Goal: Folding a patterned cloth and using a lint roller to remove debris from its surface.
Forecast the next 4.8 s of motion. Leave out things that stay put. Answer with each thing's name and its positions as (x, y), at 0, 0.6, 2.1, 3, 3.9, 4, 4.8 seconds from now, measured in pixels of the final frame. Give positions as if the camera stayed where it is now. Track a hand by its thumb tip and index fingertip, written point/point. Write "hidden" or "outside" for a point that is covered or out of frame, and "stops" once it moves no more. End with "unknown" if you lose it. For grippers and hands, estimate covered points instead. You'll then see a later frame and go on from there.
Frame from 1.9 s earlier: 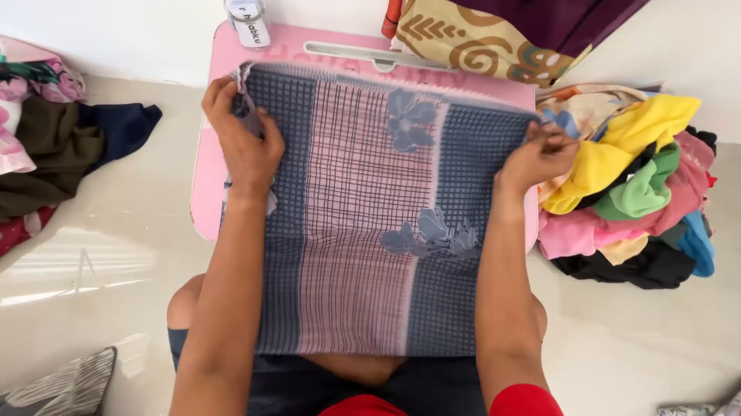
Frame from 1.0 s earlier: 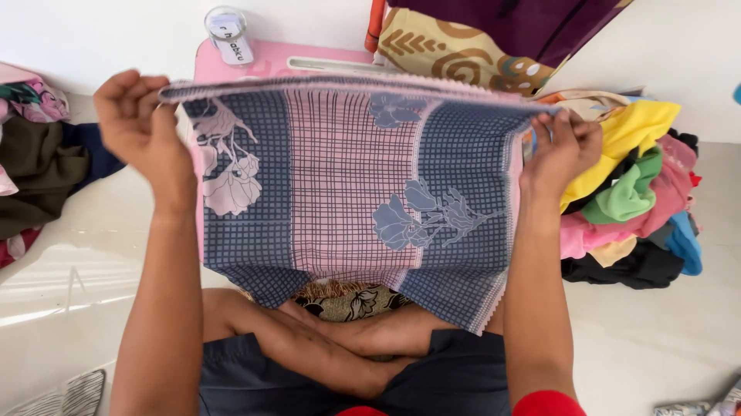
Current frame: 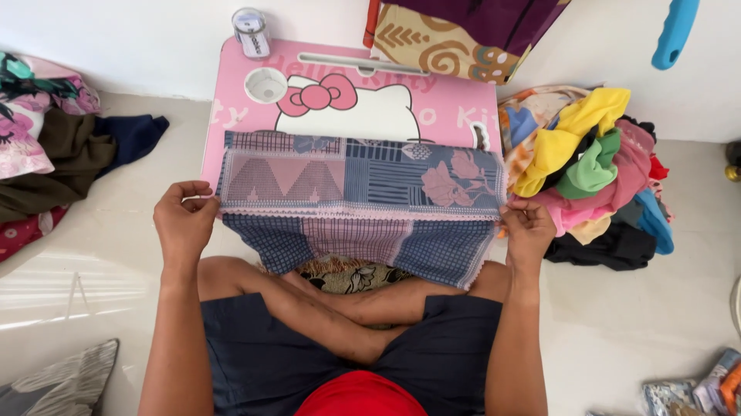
blue and pink patterned cloth: (359, 208) (359, 207) (356, 165) (353, 150) stops
left hand: (214, 204)/(207, 189) (188, 181)/(181, 163) (206, 75)/(213, 69) (287, 111)/(269, 78) (389, 176)/(391, 180) (359, 149)/(356, 158) (348, 149)/(357, 156)
right hand: (502, 209)/(515, 205) (526, 193)/(538, 188) (489, 108)/(498, 104) (430, 112)/(442, 87) (500, 115)/(516, 91) (502, 144)/(513, 137) (451, 214)/(451, 213)

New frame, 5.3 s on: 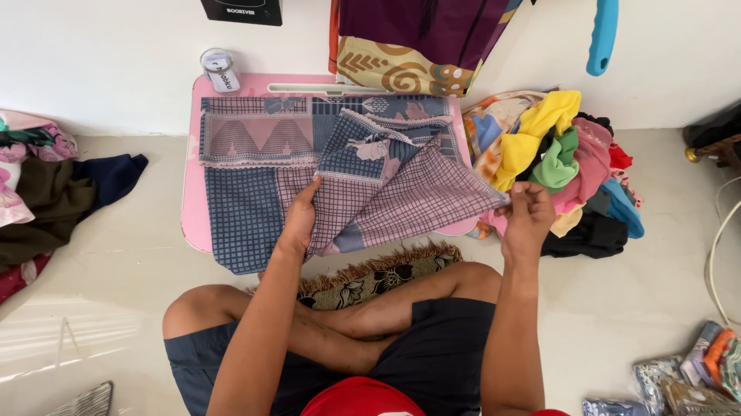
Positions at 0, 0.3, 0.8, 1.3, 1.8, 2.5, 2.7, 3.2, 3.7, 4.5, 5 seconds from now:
left hand: (317, 176)/(328, 182) (316, 177)/(327, 181) (292, 171)/(308, 168) (282, 171)/(298, 166) stops
right hand: (520, 185)/(521, 187) (466, 228)/(476, 215) (460, 194)/(468, 187) (442, 119)/(444, 118) (445, 105)/(448, 105) (461, 72)/(454, 80) (443, 83)/(446, 76) (444, 86)/(444, 79) (451, 81)/(450, 78) (436, 100)/(440, 95) (435, 78)/(436, 76)

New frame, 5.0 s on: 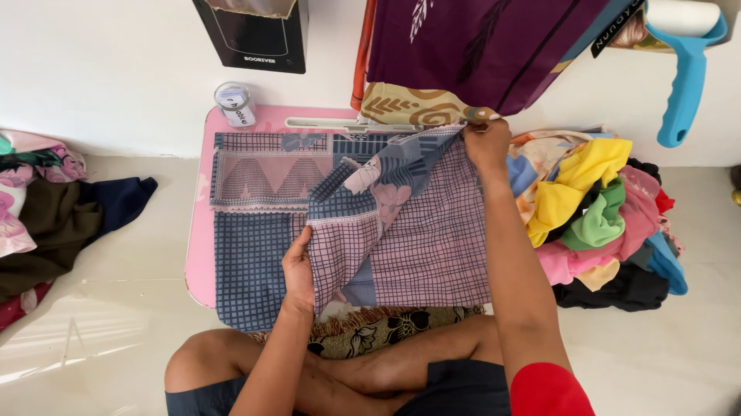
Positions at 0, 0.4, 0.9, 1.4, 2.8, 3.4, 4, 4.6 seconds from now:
right hand: (471, 125)/(472, 121) (467, 130)/(467, 131) (458, 140)/(463, 131) (458, 143)/(467, 132) (469, 137)/(474, 131) (469, 138)/(479, 130) (476, 140)/(476, 132) (466, 146)/(477, 140)

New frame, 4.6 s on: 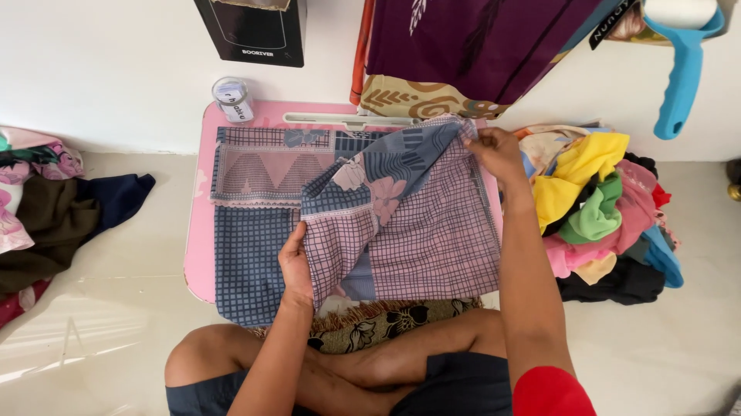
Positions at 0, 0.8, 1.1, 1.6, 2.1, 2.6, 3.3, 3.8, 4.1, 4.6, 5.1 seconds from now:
blue and pink patterned cloth: (352, 215) (357, 225) (359, 227) (357, 228) (359, 227) (354, 232) (355, 235) (350, 232) (351, 229) (354, 232) (361, 232)
left hand: (293, 228)/(309, 218) (292, 226)/(308, 218) (295, 227)/(310, 220) (294, 229)/(311, 220) (301, 228)/(317, 217) (419, 308)/(431, 292) (415, 312)/(432, 301) (412, 308)/(431, 298) (412, 307)/(431, 297) (411, 308)/(431, 299) (415, 321)/(435, 309)
right hand: (465, 140)/(475, 135) (474, 196)/(486, 183) (483, 212)/(487, 188) (495, 259)/(509, 228) (510, 291)/(512, 259) (458, 254)/(465, 238) (470, 255)/(494, 232) (476, 253)/(489, 243) (483, 258)/(499, 248) (493, 256)/(500, 254) (514, 289)/(521, 288)

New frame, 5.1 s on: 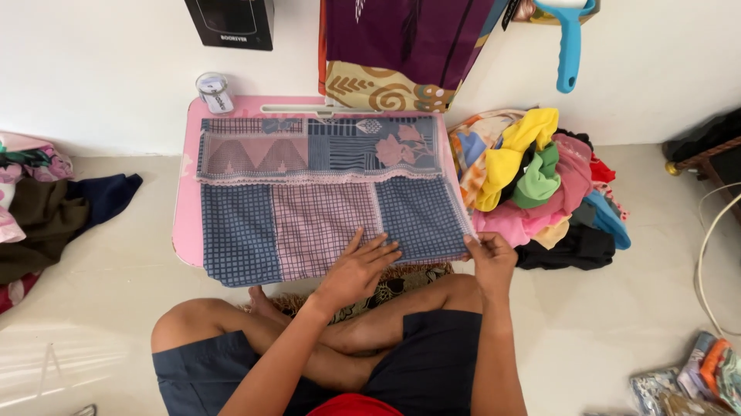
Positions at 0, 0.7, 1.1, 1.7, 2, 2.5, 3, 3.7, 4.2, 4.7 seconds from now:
blue and pink patterned cloth: (330, 194) (322, 192) (323, 193) (326, 196) (313, 198) (308, 204) (302, 203) (312, 197) stops
left hand: (382, 268)/(399, 254) (267, 269)/(292, 240) (217, 282)/(223, 244) (214, 279)/(199, 263) (181, 288)/(175, 274) (181, 284)/(171, 274) (174, 293)/(163, 271) (196, 279)/(190, 268) (179, 281)/(173, 270) (185, 283)/(186, 276)
right hand: (468, 237)/(474, 237) (465, 244)/(471, 241) (466, 245)/(469, 245) (477, 240)/(482, 240) (486, 230)/(492, 229) (385, 277)/(397, 235) (393, 273)/(397, 239) (405, 216)/(412, 196) (384, 213)/(383, 187) (388, 270)/(398, 245)

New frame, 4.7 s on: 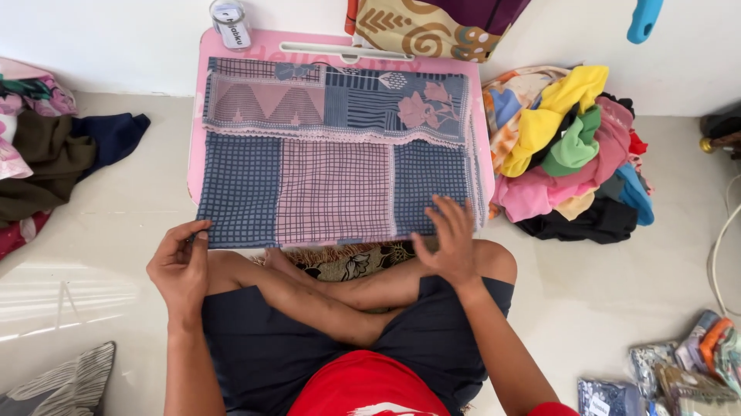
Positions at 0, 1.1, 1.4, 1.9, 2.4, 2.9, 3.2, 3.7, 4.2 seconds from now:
blue and pink patterned cloth: (338, 156) (343, 153) (347, 150) (345, 152) (345, 152) (345, 163) (347, 164) (360, 193) (348, 235)
left hand: (204, 232)/(205, 225) (235, 235)/(230, 202) (229, 236)/(228, 207) (257, 252)/(219, 202) (231, 225)/(182, 214) (201, 236)/(186, 215) (232, 259)/(231, 230) unknown
right hand: (412, 234)/(425, 210) (479, 215)/(484, 220) (504, 199)/(510, 199) (481, 222)/(489, 216) (477, 214)/(494, 214) (489, 226)/(483, 223) (470, 243)/(471, 227) (730, 181)/(722, 180) (703, 117)/outside

